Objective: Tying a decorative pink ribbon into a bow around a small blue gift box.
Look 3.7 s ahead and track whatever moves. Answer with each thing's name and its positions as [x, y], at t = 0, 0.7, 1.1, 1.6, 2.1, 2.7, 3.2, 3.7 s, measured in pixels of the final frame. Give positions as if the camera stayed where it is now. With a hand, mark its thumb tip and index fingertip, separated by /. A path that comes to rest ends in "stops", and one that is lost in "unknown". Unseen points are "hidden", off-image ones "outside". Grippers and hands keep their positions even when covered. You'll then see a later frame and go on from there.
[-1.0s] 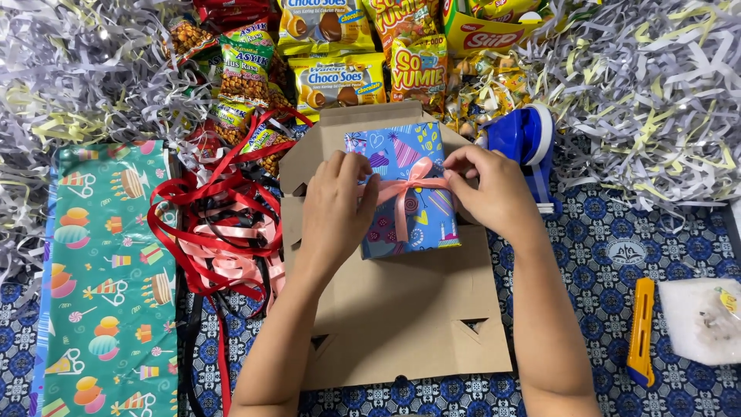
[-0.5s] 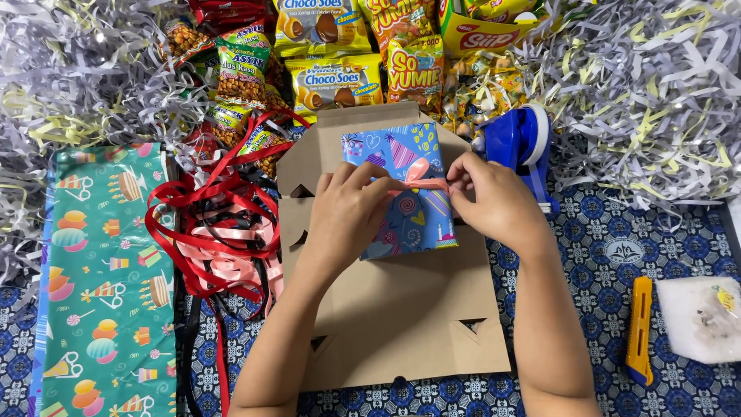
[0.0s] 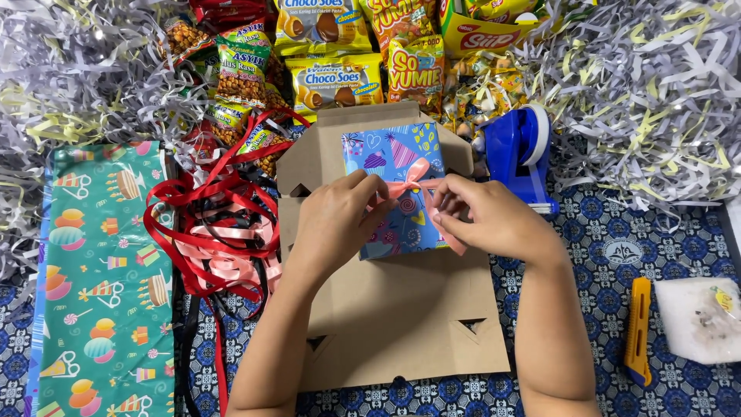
left hand: [388, 204]/[382, 199] [366, 180]/[340, 188] [374, 187]/[347, 182] [373, 188]/[347, 186] [375, 194]/[347, 186] [357, 159]/[319, 133] [355, 161]/[338, 133] [325, 186]/[333, 140]
right hand: [441, 220]/[436, 209] [450, 180]/[453, 201] [446, 167]/[450, 197] [461, 190]/[453, 183] [462, 188]/[445, 177] [470, 142]/[470, 114] [429, 149]/[438, 112] [470, 168]/[462, 128]

